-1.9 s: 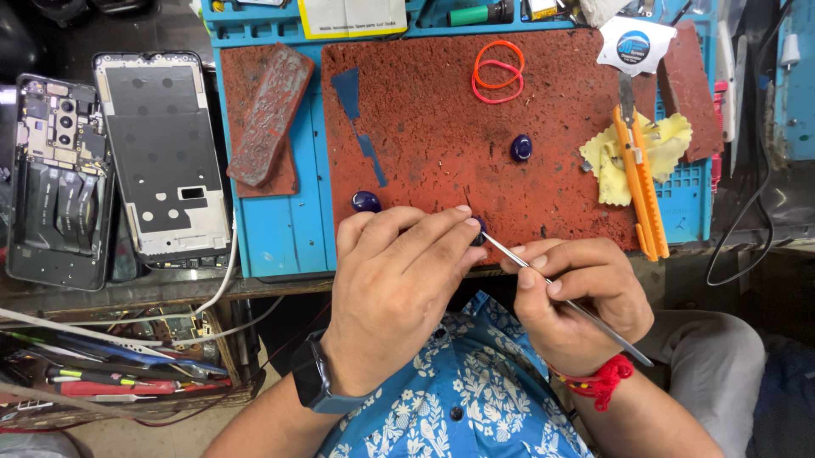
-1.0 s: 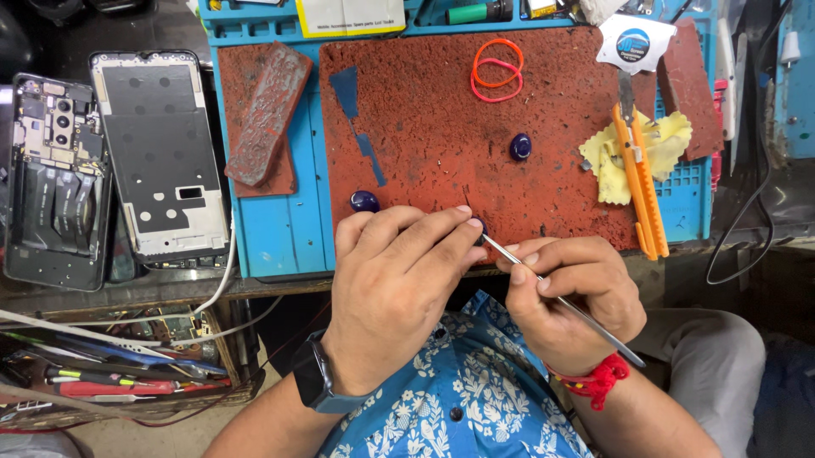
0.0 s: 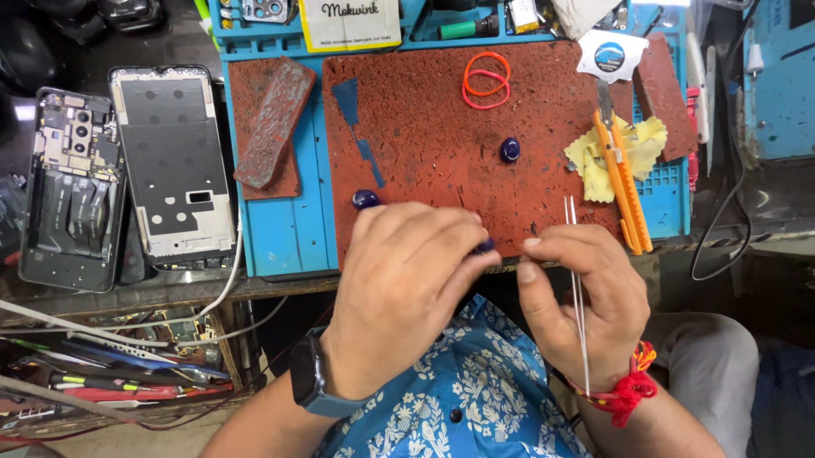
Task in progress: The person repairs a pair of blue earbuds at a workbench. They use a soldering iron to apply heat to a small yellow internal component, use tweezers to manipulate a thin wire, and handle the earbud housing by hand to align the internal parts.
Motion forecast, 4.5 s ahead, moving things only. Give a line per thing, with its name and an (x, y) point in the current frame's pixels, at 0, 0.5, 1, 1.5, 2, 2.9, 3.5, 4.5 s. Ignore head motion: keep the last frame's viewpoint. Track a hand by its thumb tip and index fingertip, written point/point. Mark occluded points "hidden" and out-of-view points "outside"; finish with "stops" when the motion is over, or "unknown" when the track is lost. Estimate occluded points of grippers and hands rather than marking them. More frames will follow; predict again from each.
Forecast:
metal tweezers: (578, 295) (594, 329) (595, 314) (574, 376) (541, 402) (525, 217) (517, 118) (517, 118)
blue earbud housing: (485, 246) (500, 320) (498, 329) (486, 341) (485, 373) (418, 304) (422, 298) (441, 310)
blue oval earbud cap: (509, 150) (509, 150) (509, 150) (509, 150) (509, 150) (509, 150) (513, 144) (458, 300)
left hand: (491, 263)/(480, 236) (512, 365)/(489, 314) (502, 366)/(492, 319) (488, 391)/(469, 323) (491, 419)/(477, 351) (422, 330)/(419, 290) (403, 304)/(426, 272) (444, 349)/(430, 290)
right hand: (529, 260)/(537, 246) (521, 320)/(516, 297) (529, 305)/(519, 290) (511, 346)/(514, 309) (480, 386)/(500, 343) (593, 173)/(604, 187) (502, 153)/(516, 130) (470, 321)/(467, 298)

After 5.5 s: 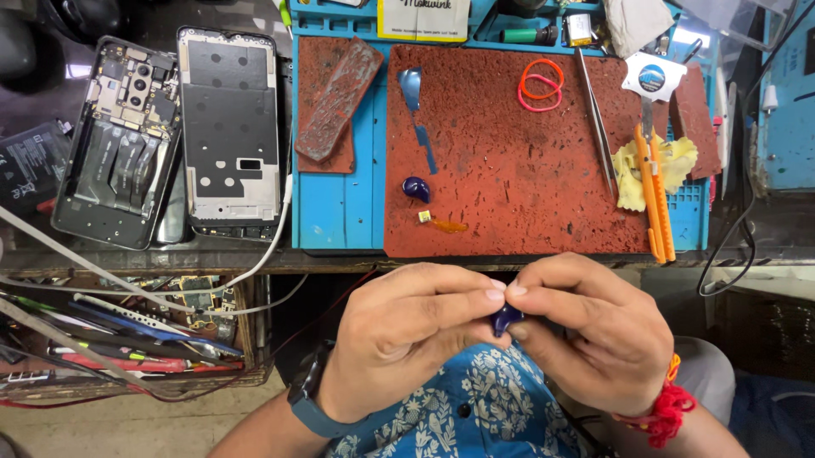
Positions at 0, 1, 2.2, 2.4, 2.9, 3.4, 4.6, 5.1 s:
metal tweezers: (595, 121) (595, 121) (595, 121) (590, 113) (696, 181) (616, 224) (590, 240) (592, 244)
blue earbud housing: (504, 318) (506, 296) (476, 240) (478, 235) (479, 232) stops
left hand: (493, 339)/(500, 296) (495, 315)/(491, 287) (481, 260)/(476, 232) (481, 257)/(474, 228) (481, 252)/(476, 221) stops
right hand: (511, 322)/(517, 288) (517, 316)/(515, 277) (600, 179)/(622, 150) (610, 171)/(619, 137) (646, 170)/(639, 157) (546, 239)/(556, 229) (520, 246)/(545, 238) (520, 248)/(547, 241)

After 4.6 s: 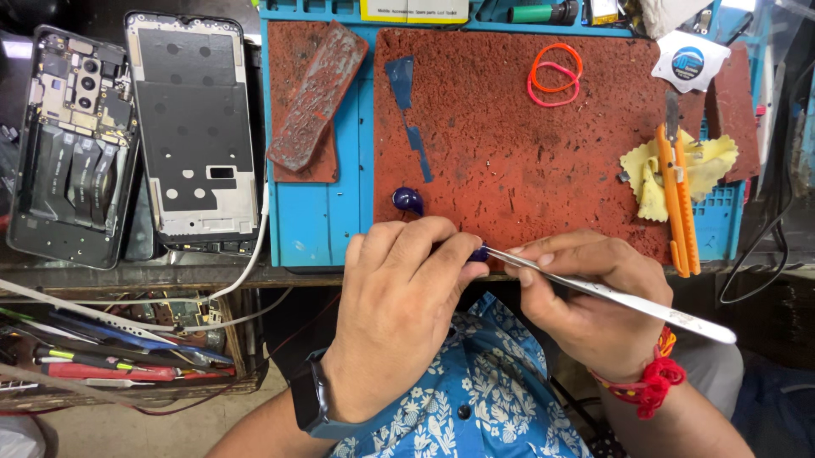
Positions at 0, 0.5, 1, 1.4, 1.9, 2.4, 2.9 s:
metal tweezers: (609, 294) (611, 298) (605, 306) (604, 312) (600, 310) (598, 318) (696, 268)
right hand: (525, 266)/(555, 261) (526, 268)/(556, 265) (518, 271)/(550, 273) (520, 272)/(548, 275) (519, 271)/(546, 275) (518, 274)/(548, 274) (593, 241)/(613, 249)

